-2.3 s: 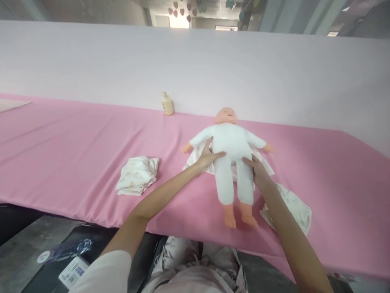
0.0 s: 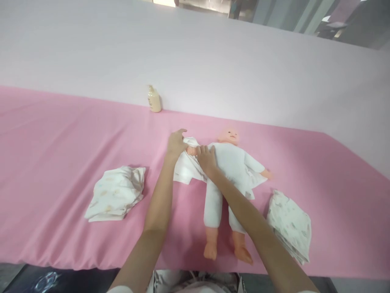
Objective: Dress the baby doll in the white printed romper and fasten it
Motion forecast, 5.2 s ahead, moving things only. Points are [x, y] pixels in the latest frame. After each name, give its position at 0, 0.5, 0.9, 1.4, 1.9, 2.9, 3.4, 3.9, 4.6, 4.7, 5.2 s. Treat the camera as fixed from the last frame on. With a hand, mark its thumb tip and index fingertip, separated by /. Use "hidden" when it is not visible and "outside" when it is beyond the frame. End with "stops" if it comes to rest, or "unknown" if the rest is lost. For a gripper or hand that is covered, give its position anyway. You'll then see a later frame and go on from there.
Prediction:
baby doll with white body: [229, 167] [231, 166] [231, 168] [226, 175] [224, 186] [225, 182] [223, 180] [222, 184] [225, 191] stops
white printed long-sleeved baby top: [189, 165] [197, 176] [198, 166] [197, 166] [205, 159] [204, 157] [226, 162] [248, 168] [224, 173] [218, 178] [224, 168]
left hand: [184, 145]/[187, 132] [204, 151]/[206, 147] [204, 144]/[201, 150] [209, 140]/[210, 142] [223, 162]/[227, 158] [229, 168]/[231, 167] [232, 162]/[232, 153] [239, 158]/[241, 151] [235, 145]/[230, 141] [234, 154]/[231, 139] [229, 157]/[231, 151]
right hand: [198, 154]/[197, 148] [205, 159]/[205, 152] [238, 169]/[239, 168] [233, 173]/[231, 169] [229, 173]/[227, 169] [237, 167]/[233, 166] unknown

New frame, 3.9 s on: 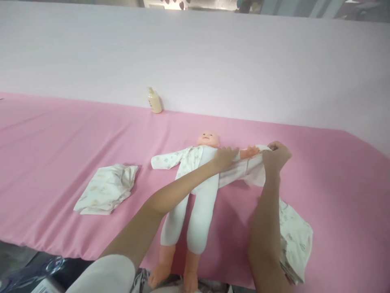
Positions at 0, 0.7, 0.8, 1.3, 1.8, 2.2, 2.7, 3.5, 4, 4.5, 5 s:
baby doll with white body: [201, 186] [194, 194] [194, 194] [194, 194] [194, 194] [194, 189] [200, 180] stops
white printed long-sleeved baby top: [238, 169] [201, 173] [200, 178] [208, 168] [206, 164] [200, 167] [187, 158] [170, 175] stops
white printed baby pants: [295, 238] [295, 238] [295, 238] [295, 238] [295, 238] [295, 238] [295, 238] [295, 238] outside outside outside
left hand: [232, 159]/[235, 151] [225, 145]/[222, 141] [223, 154]/[223, 138] [218, 157]/[222, 152] [193, 151]/[197, 144] [193, 197]/[188, 164] [173, 161]/[175, 168] [181, 272]/[186, 237] unknown
right hand: [270, 154]/[269, 151] [209, 165]/[210, 160] [199, 171]/[194, 169] [194, 183]/[180, 187] [192, 191]/[179, 190] [202, 175]/[212, 165] [223, 167]/[223, 169] [241, 252]/[247, 230] unknown

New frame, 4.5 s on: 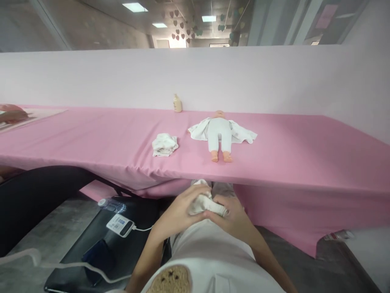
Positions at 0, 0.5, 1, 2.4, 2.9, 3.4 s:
white printed baby pants: [206, 202] [211, 195] [208, 203] [207, 214] [207, 209] [206, 207]
left hand: [209, 209]/[211, 188] [210, 212]/[197, 212] [205, 189]/[199, 186] [200, 187]/[204, 180] [205, 192]/[209, 185] [202, 188]/[208, 189]
right hand: [205, 211]/[214, 215] [224, 192]/[221, 183] [218, 187]/[210, 185] [208, 225]/[200, 210] [214, 218]/[207, 202] [206, 216]/[205, 207]

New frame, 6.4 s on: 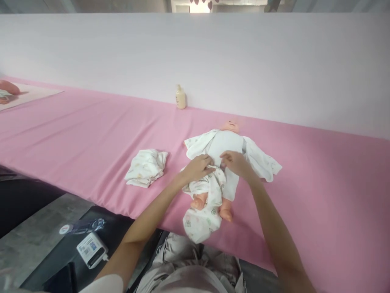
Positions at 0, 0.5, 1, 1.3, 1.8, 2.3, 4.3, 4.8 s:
white printed baby pants: [206, 198] [212, 194] [214, 192] [215, 196] [209, 185] [209, 184] [216, 185] [221, 193]
left hand: [217, 171]/[214, 167] [212, 159]/[212, 163] [209, 164]/[214, 165] [208, 176]/[209, 175] [210, 162]/[215, 161] [209, 162]/[215, 161] [218, 179]/[215, 179] [222, 192]/[218, 188]
right hand: [223, 161]/[218, 161] [214, 171]/[215, 170] [219, 165]/[217, 164] [218, 185]/[216, 177] [214, 183]/[208, 169] [213, 178]/[208, 164] [240, 173]/[241, 166] [225, 183]/[225, 179]

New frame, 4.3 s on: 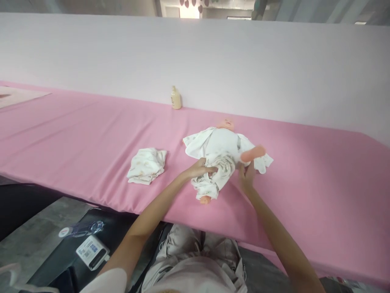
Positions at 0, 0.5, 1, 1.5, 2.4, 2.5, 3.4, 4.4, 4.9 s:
white printed baby pants: [214, 177] [221, 181] [226, 178] [227, 180] [225, 178] [227, 181] [223, 191] [222, 178] [223, 173]
left hand: [216, 171]/[213, 171] [221, 181]/[218, 177] [230, 171]/[232, 162] [245, 174]/[239, 160] [236, 190]/[235, 180] [225, 166]/[224, 161] [227, 183]/[222, 181] [208, 157]/[202, 158] [209, 148]/[209, 153]
right hand: [236, 165]/[236, 159] [223, 175]/[223, 172] unknown

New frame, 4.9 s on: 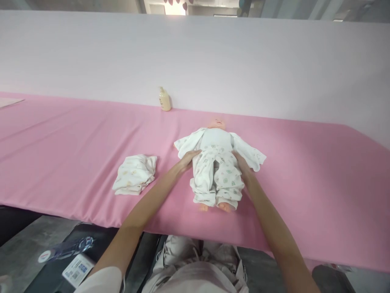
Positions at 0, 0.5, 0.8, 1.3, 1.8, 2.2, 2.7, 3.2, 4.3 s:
white printed long-sleeved baby top: [192, 141] [192, 141] [192, 141] [192, 141] [192, 149] [193, 150] [210, 139] [209, 140] [215, 155]
white printed baby pants: [217, 177] [217, 173] [216, 167] [217, 173] [219, 176] stops
left hand: [201, 150]/[202, 155] [200, 141]/[203, 144] [204, 136]/[203, 142] [201, 139]/[205, 146] [209, 136]/[205, 140] [200, 134]/[199, 133] [222, 148]/[223, 142] [219, 151]/[222, 148] [218, 132]/[221, 131]
right hand: [231, 152]/[227, 158] [234, 151]/[232, 158] [233, 144]/[235, 149] [238, 147]/[231, 152] [231, 141]/[234, 145] [236, 139]/[238, 139] [248, 150]/[249, 147] [219, 136]/[220, 136] [223, 132]/[220, 133]

